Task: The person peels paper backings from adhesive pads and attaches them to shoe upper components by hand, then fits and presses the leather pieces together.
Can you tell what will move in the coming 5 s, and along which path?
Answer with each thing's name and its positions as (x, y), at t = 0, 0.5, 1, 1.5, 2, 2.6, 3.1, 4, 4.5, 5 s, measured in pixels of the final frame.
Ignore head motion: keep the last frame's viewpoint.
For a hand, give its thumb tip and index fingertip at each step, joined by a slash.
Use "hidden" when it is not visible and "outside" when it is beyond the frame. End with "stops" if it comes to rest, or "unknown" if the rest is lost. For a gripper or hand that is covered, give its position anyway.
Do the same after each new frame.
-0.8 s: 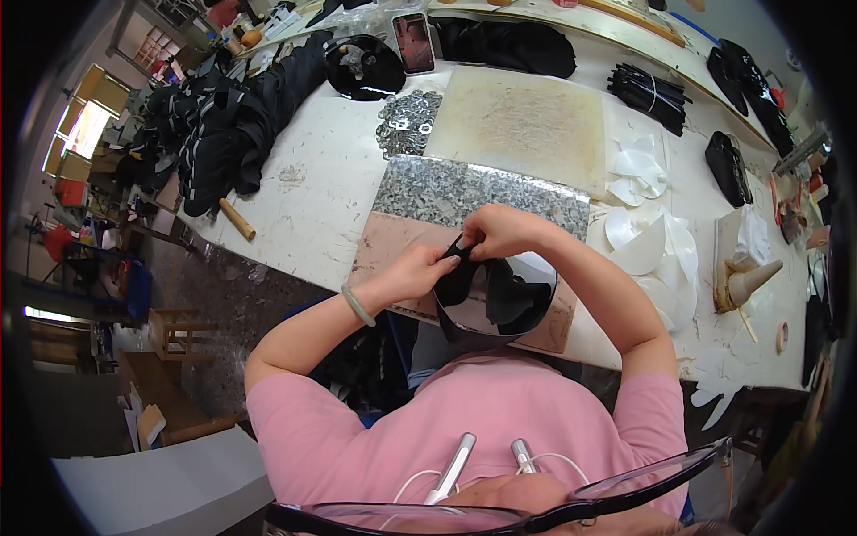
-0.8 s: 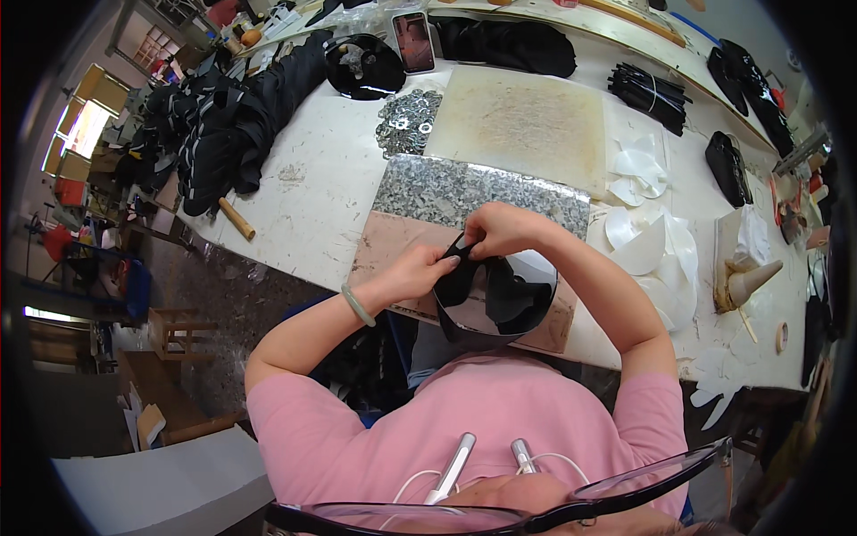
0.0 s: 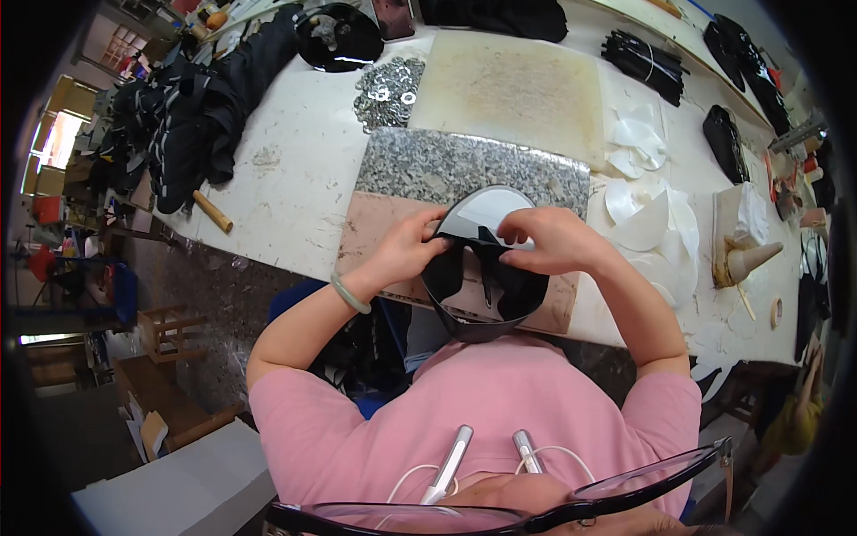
left hand: (449, 242)/(454, 217) (446, 237)/(448, 224) (464, 238)/(469, 181) (484, 255)/(488, 228) (477, 269)/(489, 195) (474, 260)/(479, 227) (464, 266)/(471, 221) (459, 254)/(466, 220) (459, 245)/(457, 223) (456, 238)/(453, 224)
right hand: (507, 253)/(509, 239) (500, 200)/(508, 199) (495, 203)/(504, 196) (507, 267)/(507, 240) (500, 237)/(491, 240) (508, 270)/(492, 248) (503, 266)/(487, 244) (510, 263)/(522, 237) (518, 243)/(527, 235) (523, 235)/(532, 230)

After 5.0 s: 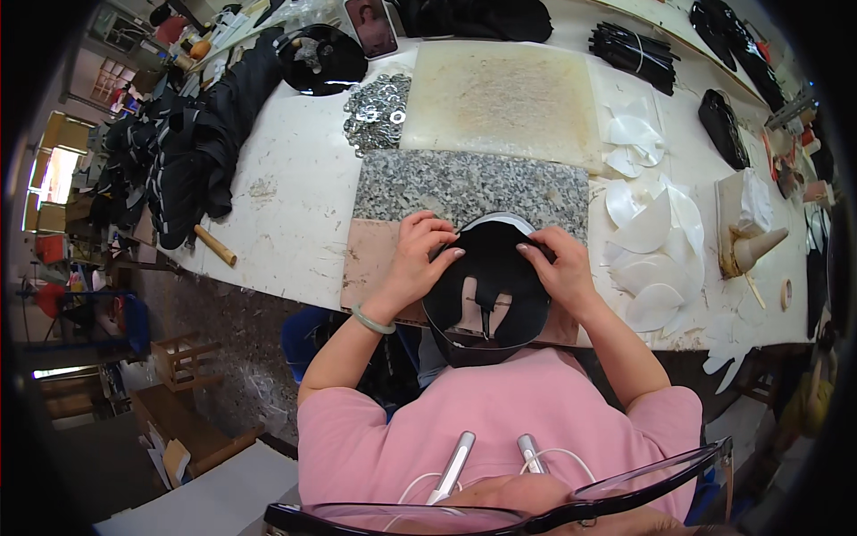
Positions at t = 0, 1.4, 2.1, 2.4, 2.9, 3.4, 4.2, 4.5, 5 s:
black patent leather shoe upper: (487, 287) (494, 294) (496, 302) (494, 306) (491, 293) (493, 282) (514, 230) (508, 233) (490, 230)
left hand: (457, 256)/(453, 243) (508, 282)/(523, 254) (522, 294)/(538, 243) (530, 288)/(545, 237) (475, 292)/(507, 241) (477, 311)/(507, 240) (444, 202)/(462, 179) (462, 218)/(474, 187) (422, 215)/(457, 191)
right hand: (524, 248)/(532, 242) (536, 275)/(541, 260) (535, 367)/(528, 359) (532, 366)/(530, 355) (537, 367)/(529, 322) (523, 345)/(505, 305) (558, 162)/(555, 146) (501, 244)/(512, 211) (520, 269)/(524, 248)

